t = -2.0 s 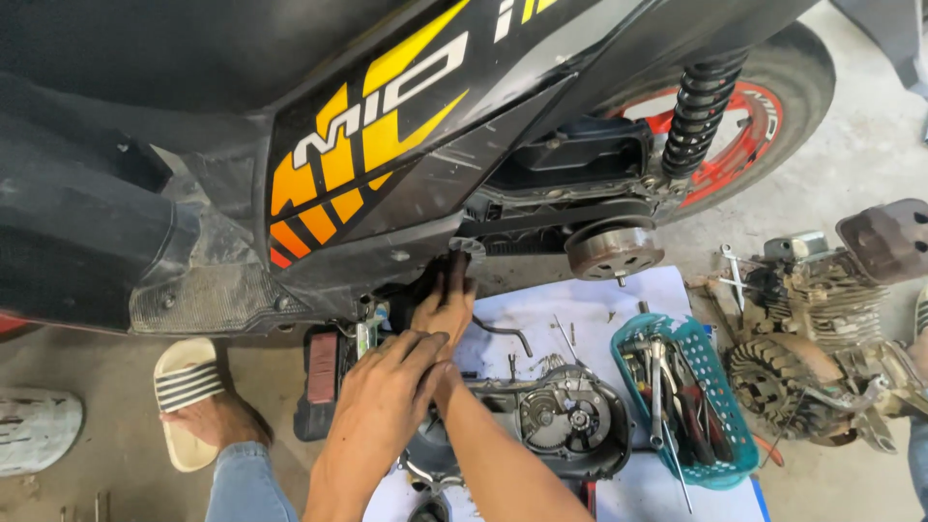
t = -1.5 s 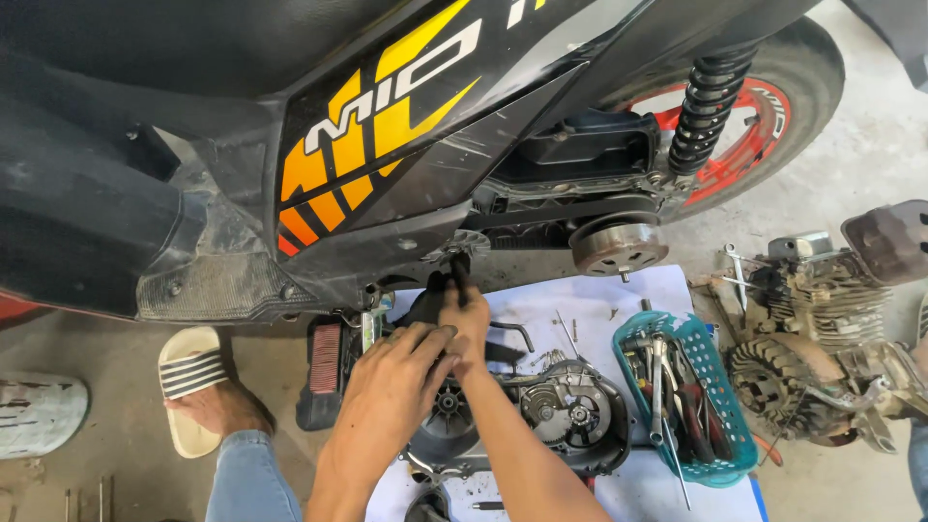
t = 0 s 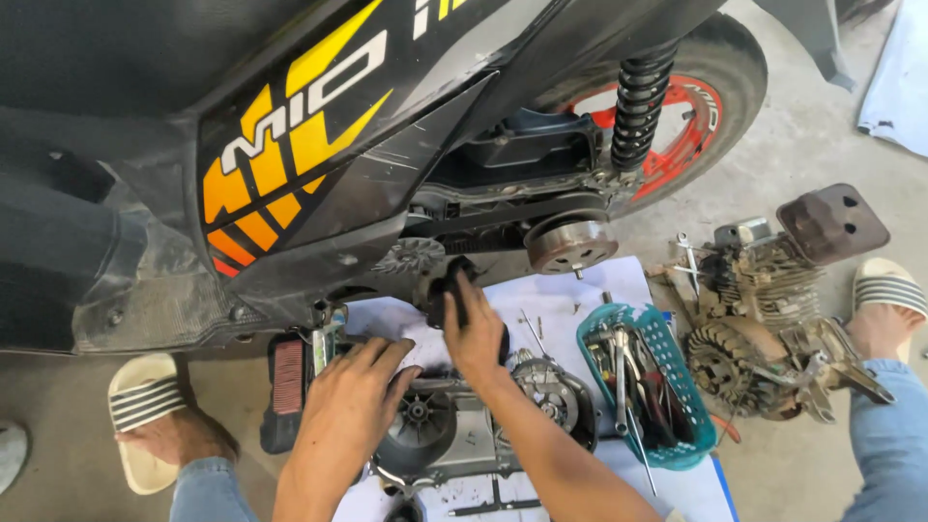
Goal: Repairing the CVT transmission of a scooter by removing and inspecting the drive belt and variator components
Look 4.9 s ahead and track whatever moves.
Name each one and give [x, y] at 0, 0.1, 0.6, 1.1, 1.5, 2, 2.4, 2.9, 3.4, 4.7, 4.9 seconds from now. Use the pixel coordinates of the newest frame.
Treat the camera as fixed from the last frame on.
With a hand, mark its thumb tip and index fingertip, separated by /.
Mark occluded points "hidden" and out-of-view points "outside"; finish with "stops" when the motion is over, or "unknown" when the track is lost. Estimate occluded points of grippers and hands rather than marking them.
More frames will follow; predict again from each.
black cloth rag: [458, 297] [429, 282] [469, 338] [483, 342] stops
offset ring wrench: hidden hidden hidden hidden [616, 336] [445, 278] [450, 279] [447, 289] [459, 272] [449, 292] [469, 278]
finned variator pulley: [410, 257] [410, 257] [410, 257] [415, 247] [414, 246] [415, 244] [424, 243] [426, 250] [422, 247] [426, 252] [430, 246]
left hand: [409, 375]/[406, 349] [414, 371]/[411, 348] [429, 312]/[414, 296] [427, 275]/[409, 257] [408, 296]/[407, 279] [410, 275]/[408, 255] [429, 265]/[415, 258] [430, 260]/[419, 259] [423, 257]/[412, 260] [422, 262]/[398, 270] [423, 262]/[384, 270]
right hand: [446, 302]/[454, 275] [417, 301]/[427, 265] [466, 341]/[470, 312] [609, 357]/[617, 361] [616, 359]/[616, 354] [455, 286]/[457, 289] [453, 286]/[458, 296] [443, 285]/[446, 299] [464, 278]/[472, 274] [458, 300]/[462, 314] [492, 292]/[504, 295]

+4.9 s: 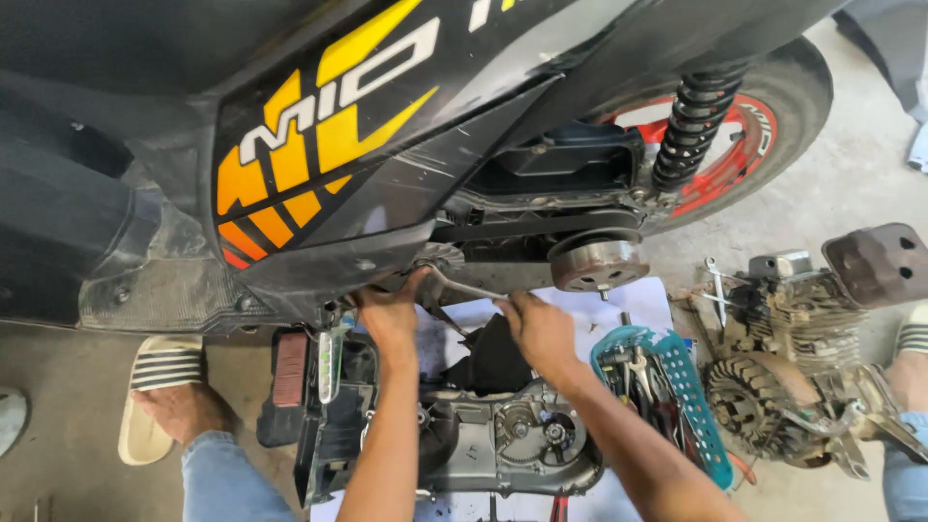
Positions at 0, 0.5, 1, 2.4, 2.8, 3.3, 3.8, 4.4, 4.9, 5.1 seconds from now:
offset ring wrench: [476, 291] [453, 300] [458, 270] [458, 307] [474, 299] [462, 302] [480, 294] [439, 312] [482, 278] [483, 271]
finned variator pulley: [438, 258] [422, 258] [398, 242] [420, 255] [428, 255] [435, 253] [427, 258] [427, 262] [431, 259] [434, 255]
left hand: [429, 272]/[388, 276] [365, 261]/[362, 242] [403, 262]/[368, 247] [374, 260]/[375, 245] [374, 261]/[375, 245] [400, 264]/[400, 259] [382, 264]/[384, 251] [417, 283]/[416, 266] [413, 256]/[394, 249] [384, 262]/[379, 243]
right hand: [499, 309]/[511, 312] [470, 315]/[475, 325] [484, 288]/[505, 291] [471, 320]/[474, 326] [495, 315]/[502, 316] [478, 324]/[480, 328] [497, 305]/[520, 306] [446, 330]/[445, 342] [504, 286]/[526, 278] [506, 282]/[526, 271]

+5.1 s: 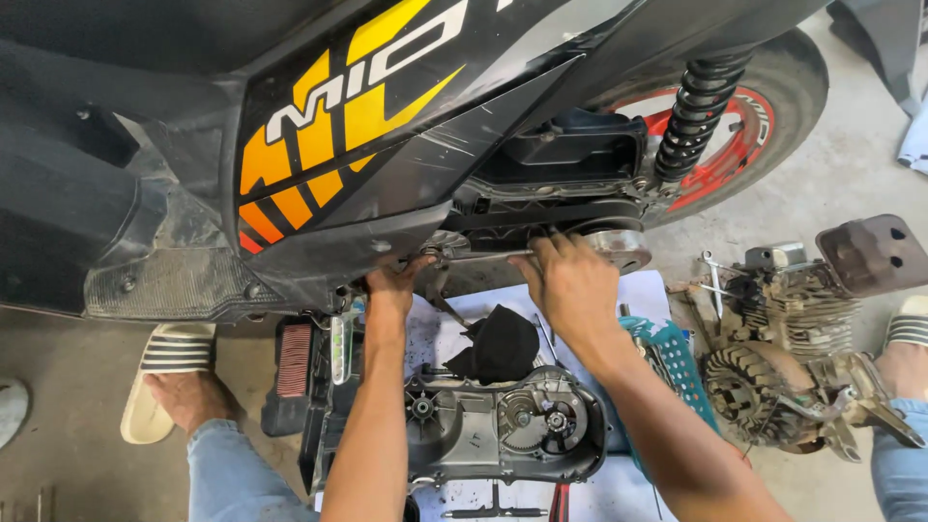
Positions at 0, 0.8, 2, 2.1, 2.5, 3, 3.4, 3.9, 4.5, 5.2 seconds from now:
straight combination wrench: hidden hidden hidden hidden hidden hidden [684, 340] [620, 316] [510, 321] [477, 290]
finned variator pulley: [442, 245] [431, 248] [411, 232] [414, 249] [415, 250] [442, 260] [449, 256] [432, 254] [449, 259] [451, 259]
left hand: [394, 251]/[389, 233] [426, 264]/[398, 243] [412, 249]/[382, 236] [416, 250]/[382, 236] [418, 256]/[375, 245] [440, 276]/[402, 269] [448, 273]/[416, 264] [434, 269]/[413, 279] [434, 279]/[446, 299] [451, 265]/[420, 270]
right hand: [518, 266]/[538, 255] [530, 280]/[546, 276] [703, 414]/[707, 416] [687, 421]/[691, 417] [638, 384]/[642, 371] [645, 358]/[649, 354] [678, 348]/[680, 349] [656, 257]/[638, 256] [561, 322]/[564, 312] [482, 304]/[482, 307]

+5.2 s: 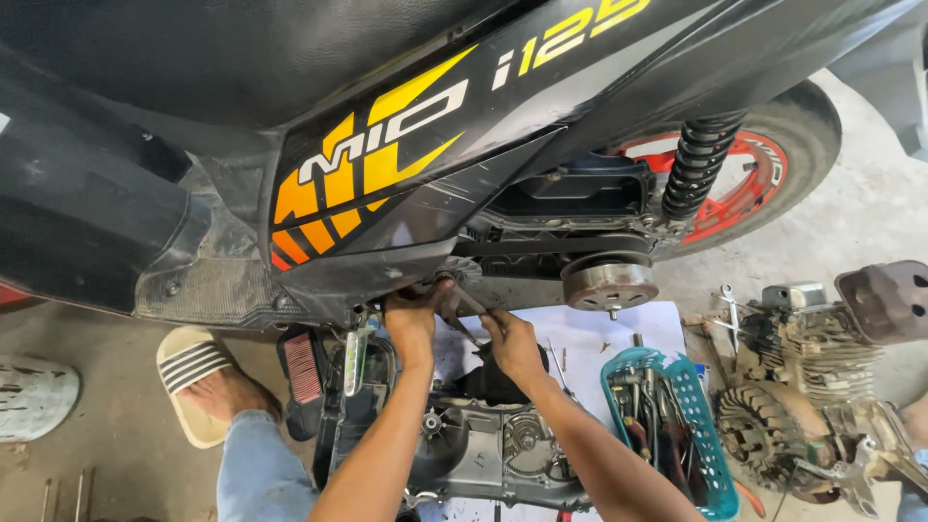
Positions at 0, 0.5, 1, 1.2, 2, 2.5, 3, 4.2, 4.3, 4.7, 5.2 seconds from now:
straight combination wrench: [477, 304] [474, 301] [476, 294] [478, 300] [485, 289] [467, 302] [461, 327] [453, 311] [455, 311] [473, 302] [482, 292]
left hand: [452, 279]/[424, 281] [446, 275]/[433, 283] [442, 292]/[426, 296] [437, 294]/[429, 287] [422, 291]/[444, 277] [445, 279]/[429, 281] [454, 294]/[430, 281] [438, 287]/[429, 283] [437, 292]/[427, 285] [442, 285]/[427, 297] [443, 286]/[428, 289]
right hand: [481, 318]/[482, 321] [478, 310]/[477, 303] [490, 308]/[493, 315] [483, 313]/[486, 319] [507, 305]/[516, 308] [480, 314]/[481, 326] [463, 338]/[457, 350] [449, 310]/[444, 333] [452, 307]/[449, 334] [474, 312]/[486, 333] [498, 306]/[520, 315]

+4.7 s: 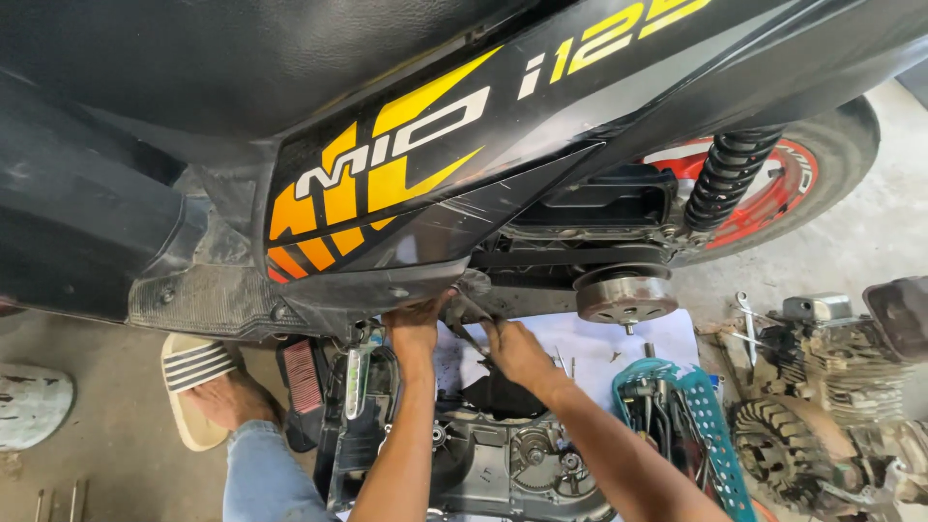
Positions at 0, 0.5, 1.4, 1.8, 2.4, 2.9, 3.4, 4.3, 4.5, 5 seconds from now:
straight combination wrench: [481, 312] [491, 302] [454, 315] [470, 314] [499, 301] [496, 284] [460, 314] [479, 303] [492, 300] [491, 284]
left hand: [449, 294]/[433, 306] [449, 294]/[434, 297] [457, 295]/[438, 298] [454, 294]/[437, 300] [459, 290]/[430, 301] [459, 292]/[432, 296] [459, 280]/[434, 290] [452, 280]/[420, 281] [457, 273]/[421, 292] [443, 296]/[446, 286]
right hand: [482, 323]/[494, 344] [509, 318]/[530, 326] [451, 316]/[445, 334] [475, 324]/[483, 349] [511, 315]/[533, 333] [510, 288]/[527, 287] [466, 322]/[460, 349] [489, 312]/[502, 328] [514, 315]/[530, 327] [521, 296]/[529, 303]

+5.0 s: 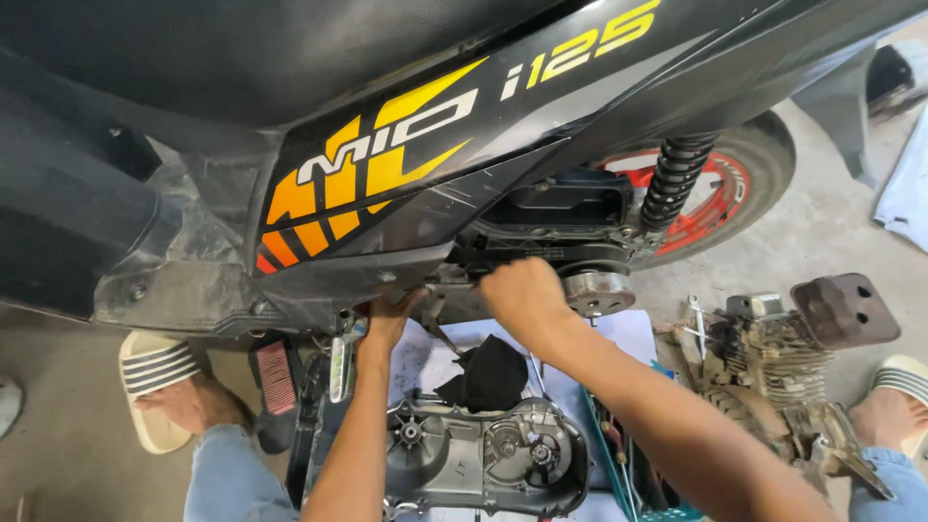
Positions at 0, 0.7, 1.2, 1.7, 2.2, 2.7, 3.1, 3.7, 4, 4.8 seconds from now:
straight combination wrench: [467, 287] [439, 315] [462, 302] [457, 310] [452, 318] [447, 312] [463, 293] [584, 355] [605, 383] [605, 386]
finned variator pulley: [439, 277] [433, 285] [429, 286] [425, 282] [420, 279] [431, 283] [420, 282] [424, 270] [413, 271] [414, 277]
left hand: [420, 303]/[422, 293] [430, 294]/[396, 284] [406, 302]/[426, 288] [425, 302]/[405, 287] [433, 298]/[390, 290] [433, 285]/[394, 282] [425, 291]/[392, 298] [438, 283]/[401, 265] [426, 263]/[371, 277] [467, 267]/[455, 301]
right hand: [495, 297]/[502, 305] [446, 306]/[442, 315] [476, 316]/[490, 328] [451, 296]/[459, 293] [471, 336]/[475, 338] [450, 313]/[448, 320] [473, 300]/[484, 309] [611, 379]/[619, 387] [631, 404]/[641, 423] [638, 404]/[656, 418]

